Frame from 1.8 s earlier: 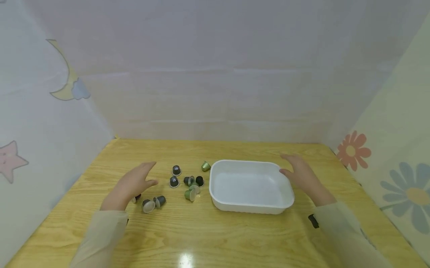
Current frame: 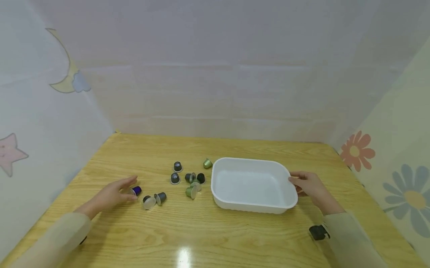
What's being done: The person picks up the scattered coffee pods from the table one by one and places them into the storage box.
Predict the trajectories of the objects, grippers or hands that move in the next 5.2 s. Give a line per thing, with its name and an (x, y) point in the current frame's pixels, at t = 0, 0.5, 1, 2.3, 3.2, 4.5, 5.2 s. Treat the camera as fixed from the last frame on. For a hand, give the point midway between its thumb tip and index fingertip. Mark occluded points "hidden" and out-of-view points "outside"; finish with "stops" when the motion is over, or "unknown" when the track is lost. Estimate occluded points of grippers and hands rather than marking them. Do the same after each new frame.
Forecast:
purple coffee pod: (136, 191) (136, 190) (136, 189) (158, 182) (174, 179) (199, 181) (214, 181)
left hand: (141, 188) (142, 190) (142, 189) (164, 183) (180, 179) (207, 182) (222, 183)

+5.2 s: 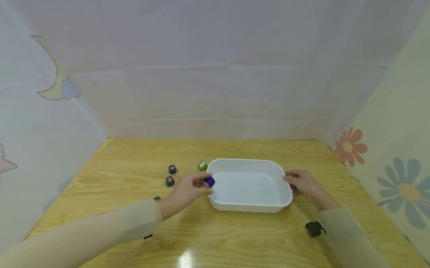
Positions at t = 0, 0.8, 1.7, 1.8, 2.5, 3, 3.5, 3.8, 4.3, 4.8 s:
purple coffee pod: (209, 182) (225, 184) (228, 197) stops
left hand: (217, 184) (232, 186) (234, 185) (229, 182) (193, 177) (170, 180) (163, 185) (155, 190) (148, 196) (146, 201)

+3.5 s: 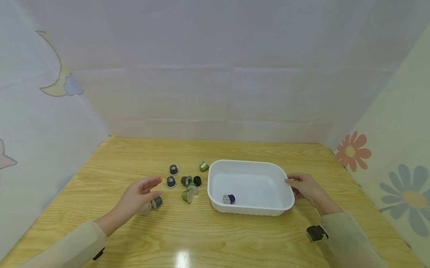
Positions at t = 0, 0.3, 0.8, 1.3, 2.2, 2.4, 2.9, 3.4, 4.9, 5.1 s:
dark gray coffee pod: (145, 209) (145, 209) (145, 209) (145, 209) (143, 206) (144, 205) (148, 200) (160, 199) (184, 190) (188, 190)
left hand: (164, 185) (157, 190) (149, 196) (147, 201) (148, 204) (148, 202) (152, 197) (164, 196) (188, 187) (192, 186)

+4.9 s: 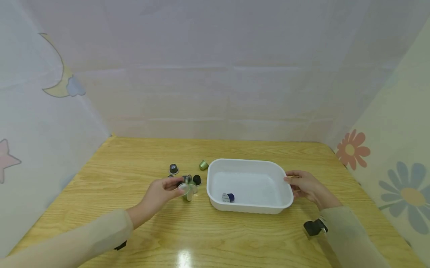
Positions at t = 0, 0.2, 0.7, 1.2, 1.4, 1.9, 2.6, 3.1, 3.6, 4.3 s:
dark gray coffee pod: (183, 188) (187, 187) (194, 185) (202, 182) (205, 181) (213, 180) (219, 179) (223, 176) (225, 179) (224, 188)
left hand: (187, 186) (191, 185) (198, 184) (206, 181) (210, 181) (218, 179) (225, 178) (229, 175) (230, 176) (206, 169)

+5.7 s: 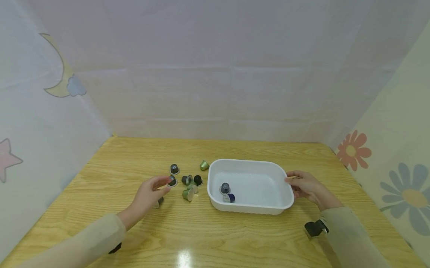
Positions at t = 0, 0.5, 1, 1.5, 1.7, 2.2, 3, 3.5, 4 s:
dark gray coffee pod: (159, 202) (159, 202) (157, 199) (160, 198) (162, 196) (171, 189) (189, 181) (198, 176) (206, 174)
left hand: (174, 184) (167, 192) (166, 197) (168, 196) (170, 195) (178, 188) (197, 180) (207, 176) (214, 174)

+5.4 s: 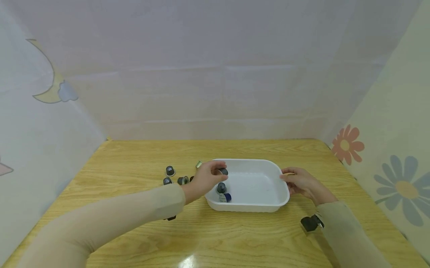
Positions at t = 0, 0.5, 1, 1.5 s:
dark gray coffee pod: (222, 172) (231, 170) (238, 169) (242, 171)
left hand: (232, 171) (241, 170) (249, 170) (252, 173)

